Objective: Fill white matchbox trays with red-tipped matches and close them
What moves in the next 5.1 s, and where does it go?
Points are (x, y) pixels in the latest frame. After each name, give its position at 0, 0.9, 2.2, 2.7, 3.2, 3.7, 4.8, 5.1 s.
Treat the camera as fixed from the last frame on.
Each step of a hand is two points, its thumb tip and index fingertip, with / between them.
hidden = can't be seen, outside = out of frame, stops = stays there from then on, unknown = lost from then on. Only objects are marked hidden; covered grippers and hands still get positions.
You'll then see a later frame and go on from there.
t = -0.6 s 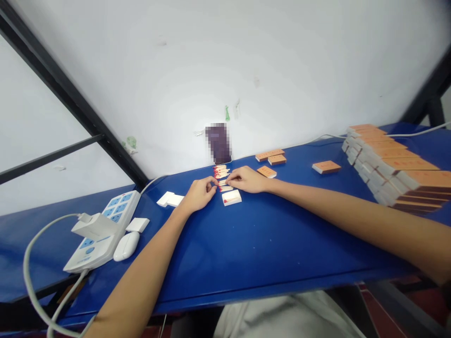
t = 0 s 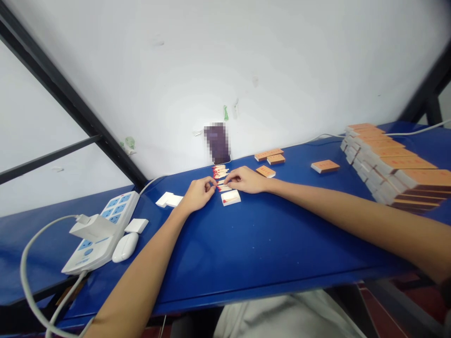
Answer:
left hand: (215, 187)/(217, 187) (214, 187)/(218, 186) (223, 188)/(221, 189) (224, 188)/(222, 190) (224, 188)/(221, 190) (225, 187)/(222, 188) (227, 191)/(223, 197) (228, 195)/(224, 200)
right hand: (230, 185)/(224, 186) (230, 184)/(224, 186) (227, 189)/(228, 188) (227, 188)/(227, 188) (228, 187)/(230, 188) (228, 185)/(229, 186) (233, 191)/(238, 192) (235, 196)/(237, 197)

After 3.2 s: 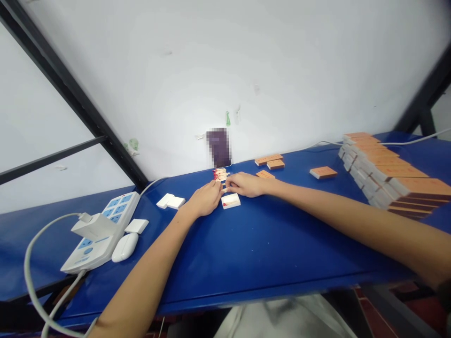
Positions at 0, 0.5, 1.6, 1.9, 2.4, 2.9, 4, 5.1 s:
left hand: (224, 191)/(221, 193) (225, 190)/(222, 191) (227, 194)/(223, 199) (228, 198)/(224, 203) (227, 193)/(224, 204) (230, 195)/(227, 197) (221, 190)/(220, 193) (216, 185)/(217, 188)
right hand: (228, 191)/(230, 191) (228, 188)/(229, 190) (233, 195)/(238, 196) (235, 199)/(237, 200) (238, 200)/(239, 201) (237, 199)/(239, 201) (239, 204)/(234, 193) (233, 196)/(234, 192)

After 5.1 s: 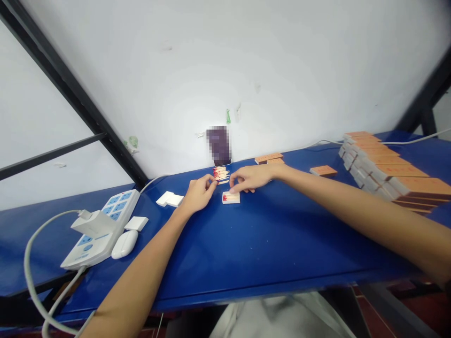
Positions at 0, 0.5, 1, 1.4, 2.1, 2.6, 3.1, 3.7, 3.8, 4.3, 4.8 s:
left hand: (216, 183)/(217, 186) (214, 187)/(218, 179) (213, 187)/(217, 177) (214, 187)/(218, 177) (213, 186)/(215, 182) (214, 187)/(218, 179) (214, 187)/(217, 182) stops
right hand: (233, 194)/(234, 191) (230, 183)/(224, 177) (230, 184)/(223, 177) (232, 184)/(224, 180) (232, 183)/(226, 181) (231, 182)/(226, 180) (230, 183)/(226, 181) (231, 182)/(227, 182) (232, 182)/(227, 183) (233, 182)/(228, 181) (234, 182)/(231, 184)

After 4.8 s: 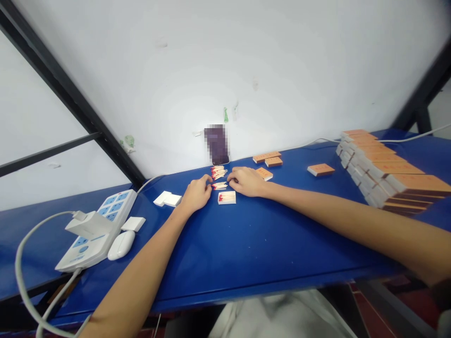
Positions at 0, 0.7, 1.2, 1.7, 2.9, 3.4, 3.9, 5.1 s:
left hand: (209, 185)/(212, 183) (212, 185)/(216, 183) (210, 185)/(215, 184) (218, 187)/(217, 186) (212, 187)/(216, 183) (214, 186)/(216, 182) (214, 186)/(216, 182) (212, 190)/(214, 190)

